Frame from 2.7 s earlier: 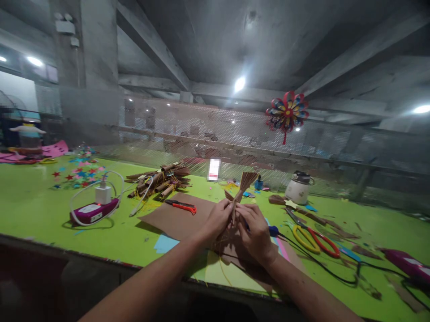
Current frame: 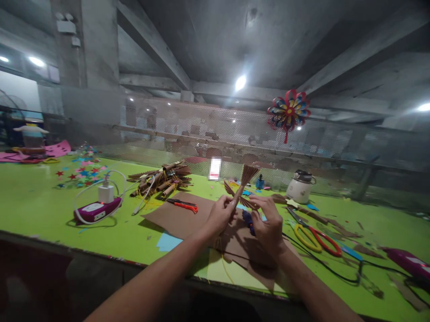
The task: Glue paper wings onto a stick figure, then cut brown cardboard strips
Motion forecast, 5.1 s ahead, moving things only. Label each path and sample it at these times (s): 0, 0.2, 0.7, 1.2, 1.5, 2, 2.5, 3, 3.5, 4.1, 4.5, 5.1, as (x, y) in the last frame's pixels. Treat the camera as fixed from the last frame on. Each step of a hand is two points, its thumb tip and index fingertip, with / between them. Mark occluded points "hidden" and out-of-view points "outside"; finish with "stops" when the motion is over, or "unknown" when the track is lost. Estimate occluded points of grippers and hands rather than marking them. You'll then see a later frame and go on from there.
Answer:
brown paper stick figure with fringed end: (236, 198) (236, 199) (231, 199) (235, 200) (235, 199) (235, 199) (224, 201) (224, 202) (229, 199) (227, 193) (225, 192) (228, 194)
blue hot glue gun: (251, 221) (251, 221) (251, 221) (251, 221) (251, 221) (251, 221) (251, 221) (251, 221) (251, 221) (251, 221) (251, 221) (280, 201)
brown paper wing: (248, 203) (250, 204) (247, 200) (248, 200) (247, 201) (241, 222) (241, 222) (240, 218) (246, 206) (245, 208) (239, 210) (238, 211)
left hand: (238, 200)/(235, 204) (238, 201)/(235, 202) (235, 200)/(232, 202) (238, 202)/(236, 204) (239, 202)/(237, 205) (237, 200)/(235, 204) (234, 203)/(230, 204) (232, 207)/(229, 206) (238, 206)/(236, 207) (239, 203)/(235, 200) (236, 202)/(232, 199) (239, 205)/(235, 204)
right hand: (255, 210)/(250, 203) (258, 206)/(255, 200) (242, 208)/(240, 210) (250, 201)/(246, 209) (251, 202)/(246, 208) (258, 198)/(259, 207) (270, 226)/(263, 222) (245, 218)/(244, 222) (253, 205)/(248, 207) (244, 210)/(237, 204) (261, 217)/(259, 216) (271, 210)/(268, 208)

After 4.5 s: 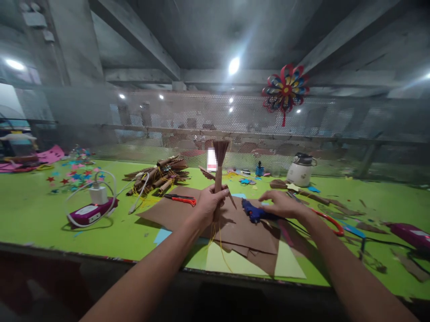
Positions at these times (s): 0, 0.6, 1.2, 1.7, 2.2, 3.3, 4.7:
brown paper stick figure with fringed end: (218, 182) (222, 185) (226, 189) (227, 190) (227, 191) (224, 188) (235, 196)
blue hot glue gun: (255, 212) (273, 187) (262, 186) (261, 187) (260, 187) (249, 212) (249, 212)
brown paper wing: (232, 200) (230, 202) (239, 208) (238, 210) (238, 211) (239, 196) (253, 191)
left hand: (231, 192)/(227, 189) (234, 195)/(230, 194) (237, 199)/(235, 200) (239, 200)/(235, 201) (238, 201)/(235, 202) (236, 197)/(235, 195) (245, 208)/(243, 209)
right hand: (259, 204)/(256, 203) (268, 197)/(265, 195) (261, 188)/(259, 198) (259, 189)/(260, 201) (256, 191)/(261, 205) (244, 205)/(235, 193) (250, 195)/(249, 193)

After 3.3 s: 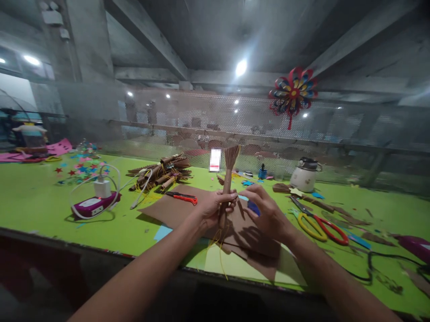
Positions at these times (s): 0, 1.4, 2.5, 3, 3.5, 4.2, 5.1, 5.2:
brown paper stick figure with fringed end: (226, 189) (237, 197) (236, 197) (236, 197) (239, 200) stops
brown paper wing: (243, 197) (259, 192) (256, 192) (256, 192) (259, 196) (261, 194) stops
left hand: (239, 198)/(237, 196) (247, 210)/(244, 211) (244, 210)/(241, 213) (244, 211)/(242, 213) (248, 213)/(245, 215) stops
right hand: (246, 207)/(238, 194) (252, 197)/(252, 195) (252, 201)/(243, 198) (248, 204)/(247, 193) (246, 201)/(248, 199) stops

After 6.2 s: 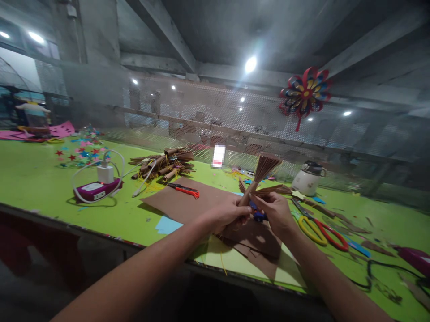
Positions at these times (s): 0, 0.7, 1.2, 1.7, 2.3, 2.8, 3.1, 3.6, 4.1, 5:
brown paper stick figure with fringed end: (245, 199) (245, 198) (244, 196) (238, 195) (237, 189) (236, 184) (239, 188) (241, 192) stops
blue hot glue gun: (259, 213) (259, 213) (259, 213) (259, 213) (259, 213) (291, 194) hidden (305, 184) (302, 187) (308, 190)
brown paper wing: (267, 191) (267, 190) (255, 210) (254, 211) (245, 202) (244, 198) (247, 205) (249, 209) stops
left hand: (257, 211)/(249, 216) (257, 211)/(249, 215) (254, 210)/(249, 211) (252, 202)/(249, 205) (250, 198)/(247, 199) (249, 196)/(245, 196) (251, 201)/(247, 200) (253, 206)/(252, 205) stops
right hand: (252, 197)/(251, 195) (252, 197)/(251, 195) (251, 198)/(255, 203) (249, 197)/(255, 205) (273, 209)/(269, 205) (272, 201)/(273, 204) (289, 192)/(279, 199) (277, 198)/(271, 205) (275, 200)/(272, 206) (279, 199)/(271, 199)

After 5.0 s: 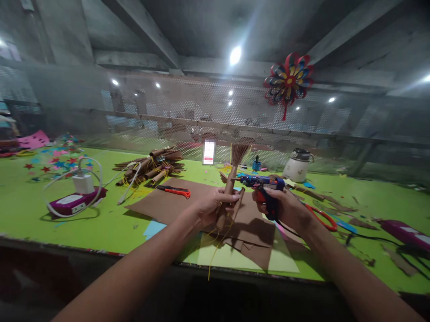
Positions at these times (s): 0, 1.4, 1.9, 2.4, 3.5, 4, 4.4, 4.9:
right hand: (266, 191)/(259, 191) (267, 201)/(261, 194) (264, 194)/(260, 197) (262, 194)/(261, 199) (262, 198)/(255, 199) (263, 195)/(257, 198) (263, 193)/(259, 197) (262, 196)/(259, 201)

